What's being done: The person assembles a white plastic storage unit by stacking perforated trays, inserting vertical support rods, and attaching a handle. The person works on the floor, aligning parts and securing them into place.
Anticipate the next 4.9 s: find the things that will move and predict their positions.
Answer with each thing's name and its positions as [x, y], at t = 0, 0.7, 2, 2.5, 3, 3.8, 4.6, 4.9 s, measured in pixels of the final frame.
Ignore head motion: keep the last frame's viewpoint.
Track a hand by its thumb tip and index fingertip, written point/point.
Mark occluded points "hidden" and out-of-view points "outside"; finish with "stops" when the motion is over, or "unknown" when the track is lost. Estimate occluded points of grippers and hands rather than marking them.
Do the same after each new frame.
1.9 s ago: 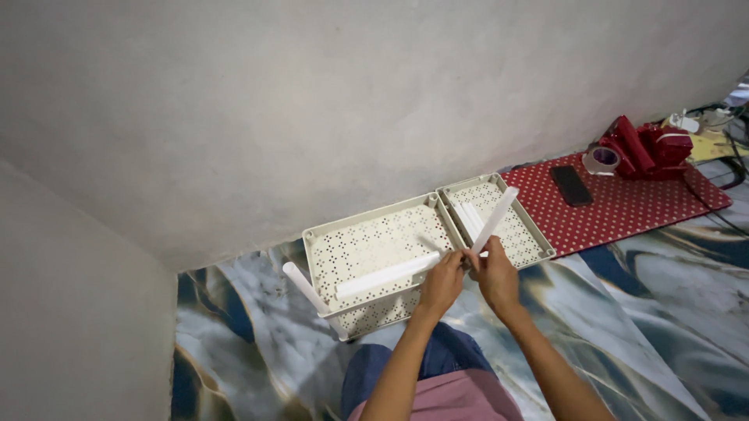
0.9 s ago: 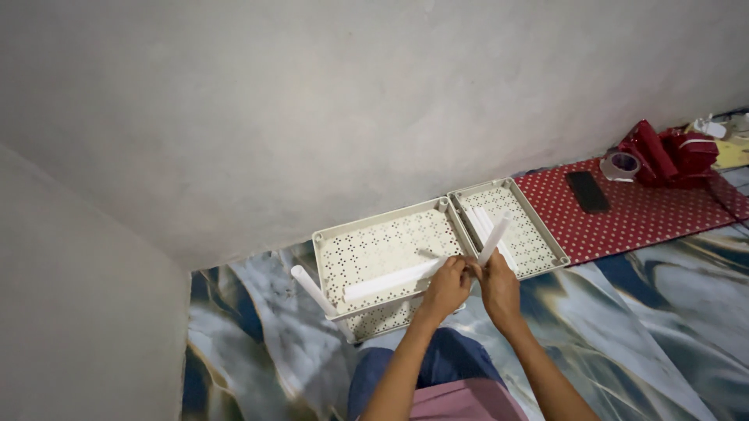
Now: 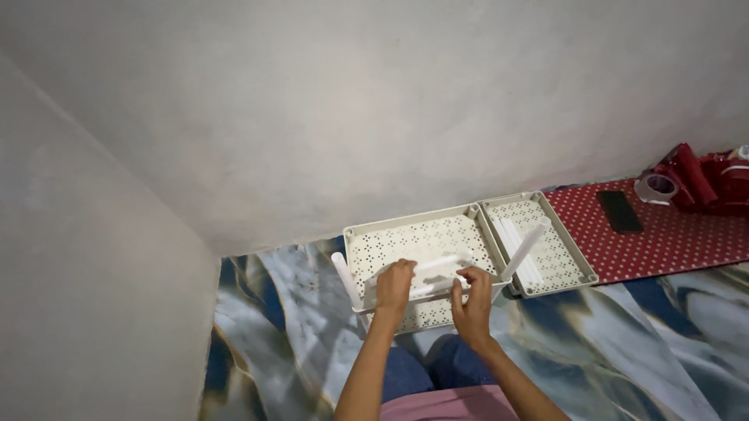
white plastic support rod: [426, 268] [473, 176] [493, 165] [488, 169] [489, 170] [477, 172] stops
white plastic support rod: [426, 290] [426, 290] [426, 290] [426, 290] [426, 290] [401, 208] [366, 193] [359, 198]
left hand: [411, 272]/[414, 264] [471, 194]/[467, 185] [484, 187]/[486, 179] [479, 188]/[484, 180] [471, 211]/[471, 198] [393, 231]/[395, 214] [307, 211]/[306, 198] [344, 226]/[343, 216]
right hand: [457, 281]/[461, 272] [470, 206]/[469, 197] [484, 196]/[481, 196] [480, 197]/[482, 197] [477, 201]/[478, 202] [440, 231]/[448, 211] [351, 217]/[350, 210] [347, 221]/[347, 215]

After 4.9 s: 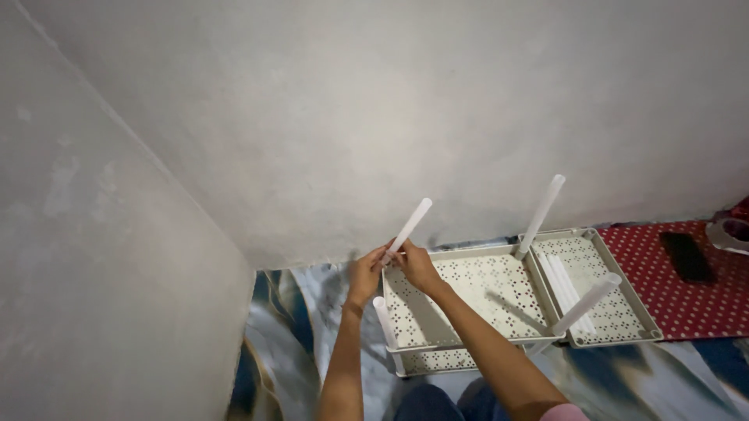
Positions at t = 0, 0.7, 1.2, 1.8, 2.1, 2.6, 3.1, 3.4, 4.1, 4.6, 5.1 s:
white plastic support rod: [406, 230] [384, 234] [382, 229] stops
left hand: [387, 256]/[387, 245] [377, 268]/[385, 253] [382, 265]/[384, 252] [361, 283]/[375, 272] [481, 242]/[481, 229] [528, 248]/[529, 238] [523, 249]/[521, 243] [523, 248]/[522, 243] [536, 322]/[538, 310] outside [645, 371]/[633, 345]
right hand: [392, 253]/[392, 246] [382, 257]/[387, 244] [382, 255]/[389, 246] [492, 275]/[477, 267] [669, 194]/[660, 182] [535, 237]/[535, 227] [533, 235]/[538, 231] [532, 236]/[539, 232] [555, 271]/[559, 256] [580, 276]/[573, 260] [609, 331]/[612, 336]

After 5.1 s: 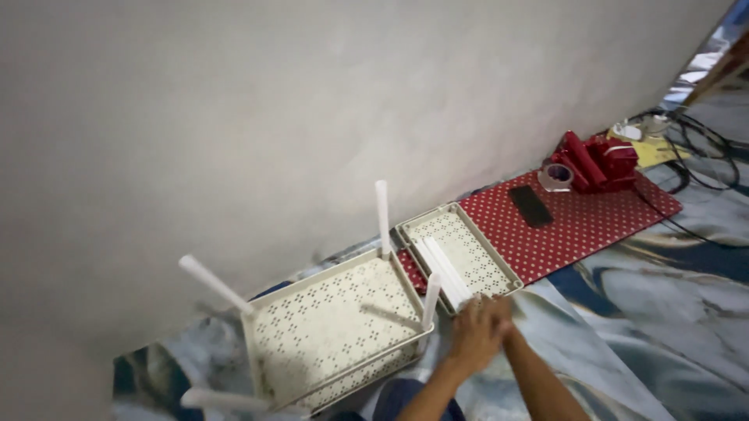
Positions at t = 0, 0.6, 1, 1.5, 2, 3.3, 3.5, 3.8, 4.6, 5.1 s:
white perforated tray: [459, 257] [462, 255] [482, 244] [513, 192] [487, 147] [316, 259] [317, 260] [320, 260] [313, 272] [309, 274]
left hand: [504, 327]/[493, 303] [480, 308]/[467, 302] [500, 330]/[487, 311] [492, 401]/[493, 350] [258, 187]/[251, 164] [138, 401]/[165, 367] [142, 400]/[170, 366] [158, 390]/[180, 356] outside [432, 308]/[430, 295]
right hand: [480, 290]/[485, 293] [479, 295]/[473, 301] [487, 293]/[497, 293] [584, 232]/[573, 244] [594, 168]/[584, 188] [424, 230]/[425, 240] [424, 232]/[427, 242] [423, 229]/[427, 236] [413, 234]/[416, 238] [416, 233]/[422, 245]

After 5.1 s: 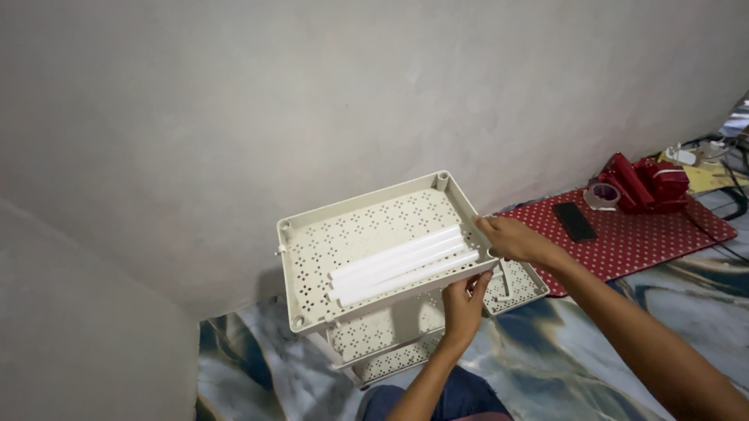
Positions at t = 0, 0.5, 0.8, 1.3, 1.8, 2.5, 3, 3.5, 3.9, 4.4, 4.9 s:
white plastic support rod: [480, 286] [480, 286] [480, 286] [480, 286] [480, 286] hidden hidden hidden hidden hidden [430, 323]
white tiered storage cart frame: [392, 333] [392, 333] [392, 333] [392, 333] [392, 333] [422, 316] [428, 318] [428, 318] [428, 318] [428, 318] [415, 315]
white perforated tray: [382, 250] [379, 248] [383, 252] [383, 256] [383, 248] [379, 243] [380, 244] [377, 241] [375, 241] [377, 238] [373, 229]
left hand: [489, 275]/[486, 267] [484, 274]/[484, 266] [447, 267]/[454, 274] [477, 298]/[480, 302] [444, 160]/[457, 147] [455, 181]/[463, 178] [455, 190]/[475, 181] [451, 189]/[475, 181] [444, 192]/[471, 183] [447, 192]/[475, 179] [455, 201]/[481, 194]
right hand: [478, 218]/[480, 231] [476, 219]/[480, 233] [476, 207]/[476, 216] [449, 182]/[445, 170] [454, 189]/[446, 177] [464, 201]/[458, 190] [466, 212]/[457, 201] [468, 209]/[456, 200] [464, 211]/[452, 202] [465, 210]/[454, 199] [463, 227]/[455, 214]

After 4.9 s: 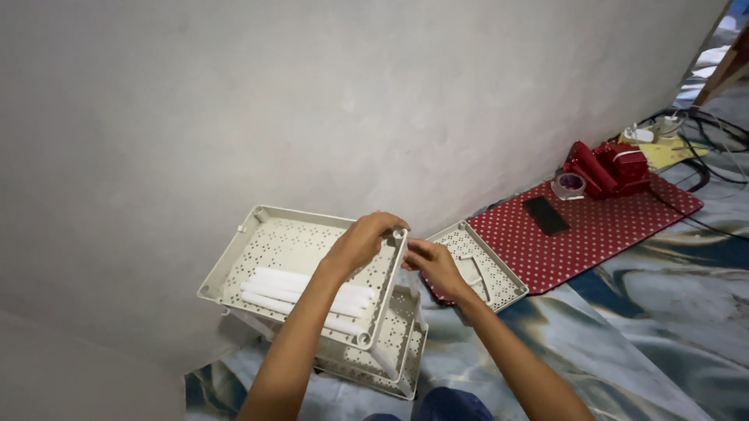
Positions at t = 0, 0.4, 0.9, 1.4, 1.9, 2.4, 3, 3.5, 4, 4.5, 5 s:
white plastic support rod: [383, 361] [375, 369] [375, 369] [375, 369] [375, 369] [384, 365] [395, 349] [384, 340] [367, 285] [352, 286] [341, 290]
white tiered storage cart frame: [363, 357] [354, 365] [354, 365] [354, 365] [354, 365] [333, 364] [332, 363] [326, 374] [332, 357] [324, 382] [314, 381]
white perforated tray: [309, 274] [307, 275] [306, 275] [306, 274] [303, 277] [310, 277] [310, 276] [299, 285] [306, 268] [309, 281] [306, 275]
left hand: [382, 233]/[407, 222] [380, 242]/[406, 231] [382, 238]/[403, 234] [383, 238]/[403, 235] [386, 240]/[400, 239] [305, 245]/[316, 227] [198, 300]/[206, 265] [200, 340]/[204, 302] [246, 347]/[229, 315] [241, 362]/[223, 345] [239, 329]/[221, 314]
right hand: [406, 253]/[398, 240] [407, 258]/[400, 246] [405, 262]/[399, 247] [405, 259]/[397, 248] [403, 261]/[396, 252] [400, 252]/[390, 236] [410, 283]/[406, 256] [392, 303]/[394, 261] [402, 231]/[393, 226] [348, 220]/[330, 210] [199, 331]/[200, 316]

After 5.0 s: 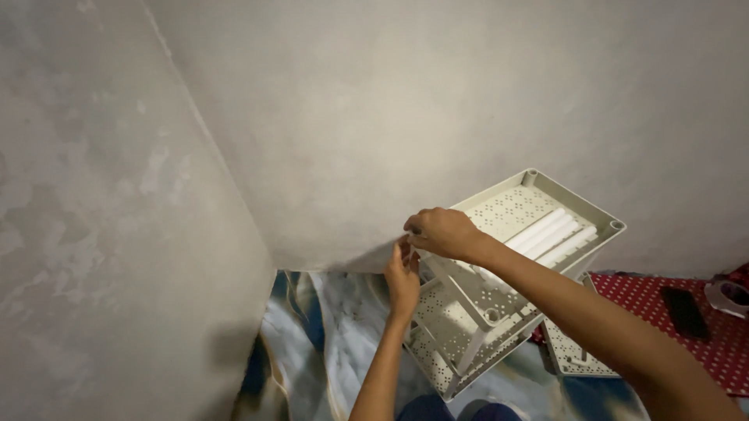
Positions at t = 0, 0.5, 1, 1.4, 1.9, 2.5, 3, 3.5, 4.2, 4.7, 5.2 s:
white plastic support rod: [596, 278] [605, 276] [615, 274] [615, 274] hidden hidden hidden hidden hidden hidden hidden
white tiered storage cart frame: [470, 333] [470, 333] [476, 336] [492, 330] [517, 348] [498, 337] [489, 343] [505, 333] stops
white perforated tray: [511, 246] [516, 248] [511, 245] [514, 244] [508, 286] [503, 280] [496, 288] [503, 278] stops
white plastic support rod: [523, 235] [523, 235] [523, 235] [523, 235] [522, 275] [609, 192] [616, 192] [601, 192] [601, 190] [599, 194] [596, 196]
left hand: [416, 256]/[408, 236] [417, 257]/[409, 243] [412, 254]/[407, 235] [406, 240]/[411, 217] [412, 263]/[414, 238] [424, 254]/[438, 227] [415, 251]/[433, 227] [506, 253]/[517, 241] [591, 211]/[591, 206] [581, 214]/[586, 208] [521, 250]/[528, 247]
right hand: [410, 240]/[409, 230] [410, 247]/[409, 234] [407, 246]/[407, 228] [522, 229]/[511, 222] [539, 280]/[530, 277] [584, 214]/[591, 204] [589, 210]/[594, 206] [575, 212]/[584, 204] [582, 219]/[582, 212] [579, 221]/[585, 213] [578, 232]/[600, 211]

